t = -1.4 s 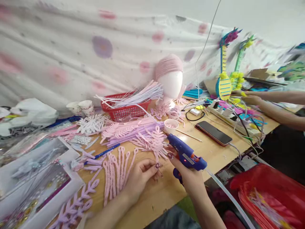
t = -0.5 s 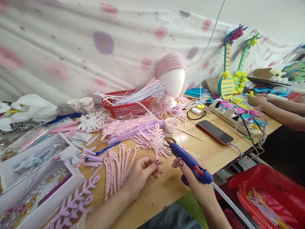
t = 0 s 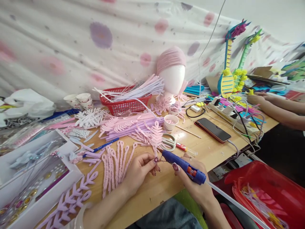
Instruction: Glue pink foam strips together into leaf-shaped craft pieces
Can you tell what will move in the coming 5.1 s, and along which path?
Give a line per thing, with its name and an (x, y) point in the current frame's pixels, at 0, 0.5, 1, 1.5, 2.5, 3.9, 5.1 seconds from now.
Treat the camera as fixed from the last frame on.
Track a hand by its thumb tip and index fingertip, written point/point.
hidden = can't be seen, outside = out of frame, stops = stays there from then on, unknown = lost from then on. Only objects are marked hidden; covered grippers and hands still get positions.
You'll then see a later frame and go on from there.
blue hot glue gun: (185, 168) (184, 167) (183, 167) (184, 168) (183, 168) (194, 134) (196, 133)
right hand: (173, 163)/(179, 177) (171, 163)/(179, 177) (171, 165)/(180, 177) (171, 165)/(179, 178) (172, 166)/(179, 178) (197, 142)/(203, 140) (171, 118)/(169, 119)

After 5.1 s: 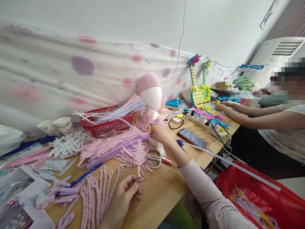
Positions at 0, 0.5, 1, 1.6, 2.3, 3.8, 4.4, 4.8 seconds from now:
pink leaf-shaped craft piece: (139, 156) (139, 156) (139, 156) (128, 154) (132, 155) (129, 156) stops
short pink foam strip: hidden hidden hidden (146, 164) (143, 175) (140, 180) (140, 179) (142, 177)
left hand: (143, 178)/(142, 184) (143, 177)/(142, 184) (144, 178)/(143, 185) (138, 175)/(139, 172) (141, 178)/(143, 177) (139, 177)/(140, 176) stops
right hand: (153, 134)/(153, 134) (153, 136)/(152, 137) (156, 134)/(152, 135) (148, 165)/(146, 167) (145, 172)/(145, 174) (147, 178)/(142, 180) (147, 178)/(144, 181) (148, 176)/(148, 179)

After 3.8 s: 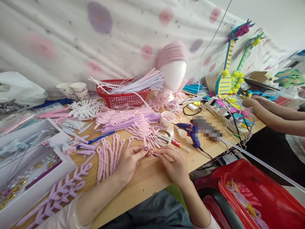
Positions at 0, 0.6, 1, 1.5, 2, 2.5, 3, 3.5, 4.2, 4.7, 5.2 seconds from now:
pink leaf-shaped craft piece: (143, 129) (141, 129) (141, 129) (140, 128) (146, 130) (153, 133) (153, 133) stops
short pink foam strip: (152, 153) (151, 152) (153, 151) (153, 151) (166, 141) (159, 141) (157, 143) stops
left hand: (151, 150)/(151, 150) (150, 149)/(151, 148) (150, 149)/(150, 148) (150, 149)/(149, 147) (151, 150)/(152, 153) (153, 151)/(154, 156) stops
right hand: (158, 153)/(152, 153) (158, 152)/(155, 154) (159, 151)/(157, 153) (159, 150)/(159, 153) (169, 141)/(169, 142) (162, 140)/(160, 142) (161, 140)/(160, 142) (160, 140)/(160, 143) (159, 142)/(156, 144) stops

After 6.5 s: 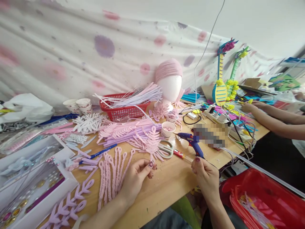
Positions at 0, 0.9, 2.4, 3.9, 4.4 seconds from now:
right hand: (195, 157)/(196, 173) (160, 151)/(158, 148) (159, 151)/(158, 151) (178, 140)/(164, 132) (180, 145)/(164, 138)

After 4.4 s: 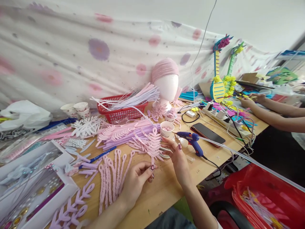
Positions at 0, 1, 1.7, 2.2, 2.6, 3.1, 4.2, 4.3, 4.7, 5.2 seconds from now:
pink leaf-shaped craft piece: (154, 144) (152, 143) (153, 144) (148, 142) (142, 144) (144, 142) (157, 149) stops
left hand: (156, 166)/(157, 168) (155, 165)/(157, 169) (155, 165)/(156, 172) (152, 164)/(154, 165) (151, 164)/(155, 165) (152, 164)/(156, 163) (158, 168)/(162, 176) (158, 168)/(161, 177) stops
right hand: (178, 144)/(163, 138) (156, 164)/(153, 162) (155, 163)/(150, 165) (158, 163)/(156, 165) (153, 165)/(149, 171) (153, 165)/(150, 172) (181, 147)/(167, 139) (181, 148)/(167, 141) (182, 150)/(168, 145) (181, 153)/(167, 149)

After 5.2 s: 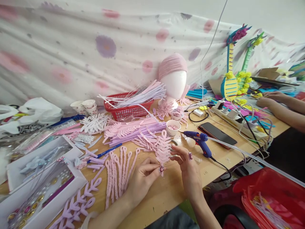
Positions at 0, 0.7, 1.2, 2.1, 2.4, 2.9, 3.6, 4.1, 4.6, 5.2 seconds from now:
blue hot glue gun: (199, 139) (199, 139) (199, 139) (199, 139) (199, 139) (199, 139) (217, 158) (187, 172) stops
pink leaf-shaped craft piece: (163, 148) (163, 148) (161, 146) (164, 149) (164, 148) (157, 144) (154, 142) (156, 142) stops
left hand: (163, 167)/(165, 178) (163, 167)/(168, 174) (162, 165)/(166, 170) (164, 168)/(170, 175) (164, 168)/(170, 173) (159, 162)/(161, 166) (160, 162)/(161, 164) stops
right hand: (188, 154)/(174, 148) (189, 156)/(175, 155) (184, 159)/(179, 164) (170, 160)/(170, 165) (173, 160)/(171, 163) (201, 146)/(210, 141) (208, 156)/(201, 163) (178, 173)/(183, 180) stops

